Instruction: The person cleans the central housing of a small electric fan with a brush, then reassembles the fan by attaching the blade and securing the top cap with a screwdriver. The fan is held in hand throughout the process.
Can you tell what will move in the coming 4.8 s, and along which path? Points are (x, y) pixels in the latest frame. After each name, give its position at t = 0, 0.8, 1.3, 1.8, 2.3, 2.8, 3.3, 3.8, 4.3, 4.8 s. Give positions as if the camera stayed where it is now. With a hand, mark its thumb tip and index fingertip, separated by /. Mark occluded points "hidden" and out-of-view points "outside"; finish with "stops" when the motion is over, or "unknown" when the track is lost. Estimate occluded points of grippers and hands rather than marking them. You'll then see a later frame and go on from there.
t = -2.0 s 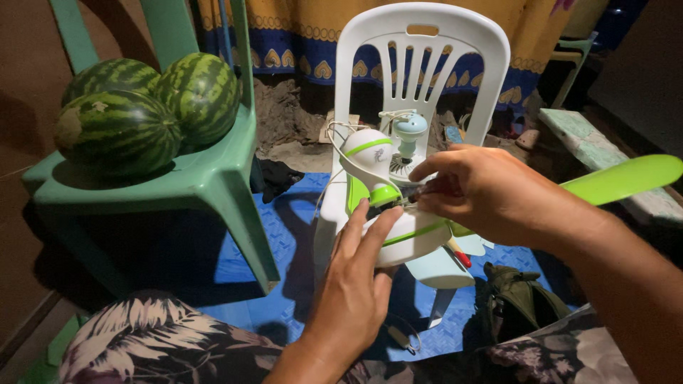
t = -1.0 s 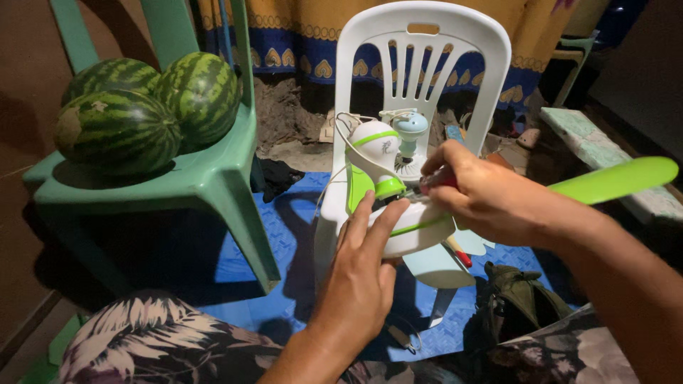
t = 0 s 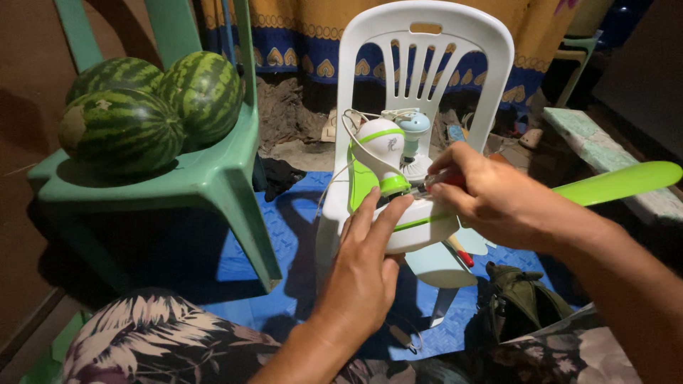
white and green electric fan: (412, 210) (419, 210) (438, 197) (435, 195) (428, 202) (426, 207) (427, 209) (426, 211) (424, 206) (417, 186)
red-handled screwdriver: (438, 181) (447, 179) (477, 171) (467, 167) (466, 171) (464, 176) (467, 180) (466, 186) (464, 194) (489, 190)
left hand: (389, 262)/(407, 199) (395, 257)/(421, 198) (409, 247)/(440, 186) (402, 243)/(433, 181) (395, 248)/(430, 188) (394, 252)/(428, 193) (401, 255)/(431, 197) (397, 260)/(425, 201) (389, 251)/(426, 192) (400, 249)/(394, 170)
right hand: (422, 188)/(435, 181) (431, 183)/(446, 182) (460, 170)/(473, 164) (458, 169)/(462, 172) (453, 176)/(463, 174) (449, 182)/(462, 178) (450, 186)/(459, 181) (445, 192)/(451, 186) (455, 227)/(448, 189) (445, 246)/(431, 178)

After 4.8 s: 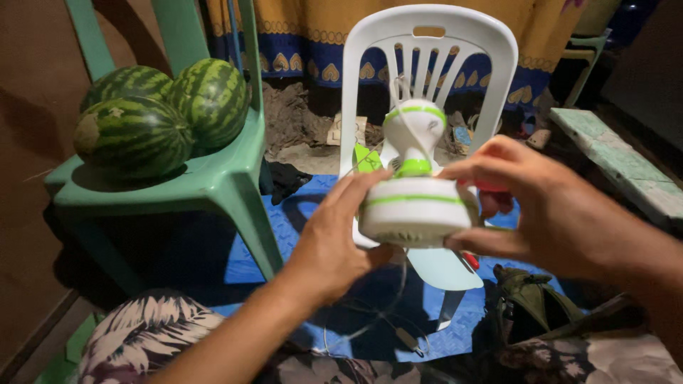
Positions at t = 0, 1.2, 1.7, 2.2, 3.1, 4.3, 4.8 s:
white and green electric fan: (417, 189) (414, 208) (414, 208) (416, 207) (418, 219) (416, 231) (415, 224)
red-handled screwdriver: (489, 192) (467, 186) (467, 185) (470, 180) (474, 195) (468, 205) (468, 198)
left hand: (400, 252)/(394, 174) (406, 274)/(382, 210) (405, 271)/(383, 210) (404, 272)/(386, 209) (404, 277)/(393, 213) (397, 291)/(392, 231) (399, 280)/(392, 222)
right hand: (445, 249)/(431, 181) (462, 200)/(455, 182) (465, 202)/(458, 182) (462, 189)/(459, 189) (462, 199)/(470, 196) (456, 210)/(467, 211) (453, 203)/(470, 209)

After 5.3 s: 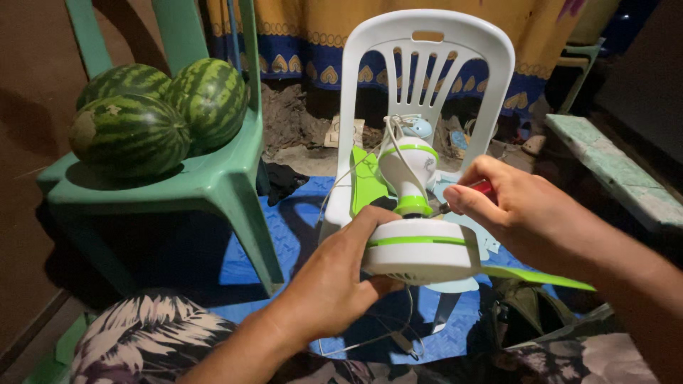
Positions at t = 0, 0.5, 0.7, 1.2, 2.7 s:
right hand: (453, 194)/(467, 202) (458, 203)/(470, 209) (456, 203)/(467, 211) (461, 198)/(471, 211) (463, 216)/(462, 207)

